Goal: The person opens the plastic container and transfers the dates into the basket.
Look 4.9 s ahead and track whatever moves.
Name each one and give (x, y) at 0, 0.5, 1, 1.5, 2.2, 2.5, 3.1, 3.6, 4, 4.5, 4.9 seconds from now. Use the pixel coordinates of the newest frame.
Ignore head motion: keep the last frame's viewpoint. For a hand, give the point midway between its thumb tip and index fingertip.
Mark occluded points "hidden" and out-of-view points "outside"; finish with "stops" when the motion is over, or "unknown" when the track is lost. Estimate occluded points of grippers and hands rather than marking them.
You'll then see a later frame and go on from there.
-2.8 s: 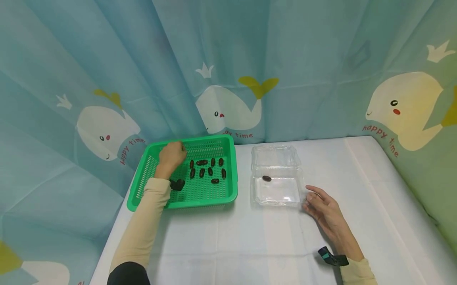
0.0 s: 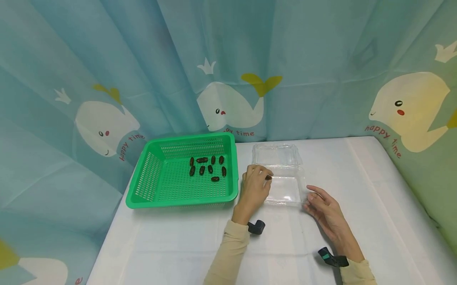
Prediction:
dark brown date: (268, 178) (268, 178) (270, 178) (271, 183) (278, 183) (278, 183) (279, 180) (262, 175) (237, 167) (219, 171) (208, 174)
left hand: (272, 178) (273, 180) (271, 180) (272, 185) (279, 185) (279, 185) (281, 182) (261, 175) (236, 166) (217, 168) (208, 173)

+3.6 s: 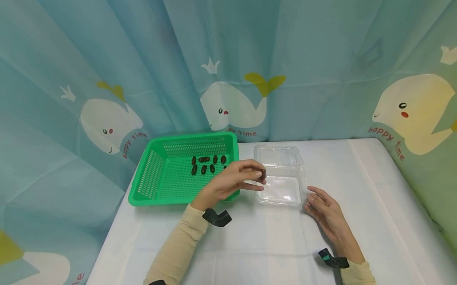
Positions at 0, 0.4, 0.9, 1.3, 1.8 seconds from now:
dark brown date: (264, 175) (239, 167) (221, 170) (210, 173) (206, 178)
left hand: (263, 175) (238, 165) (219, 167) (210, 172) (206, 177)

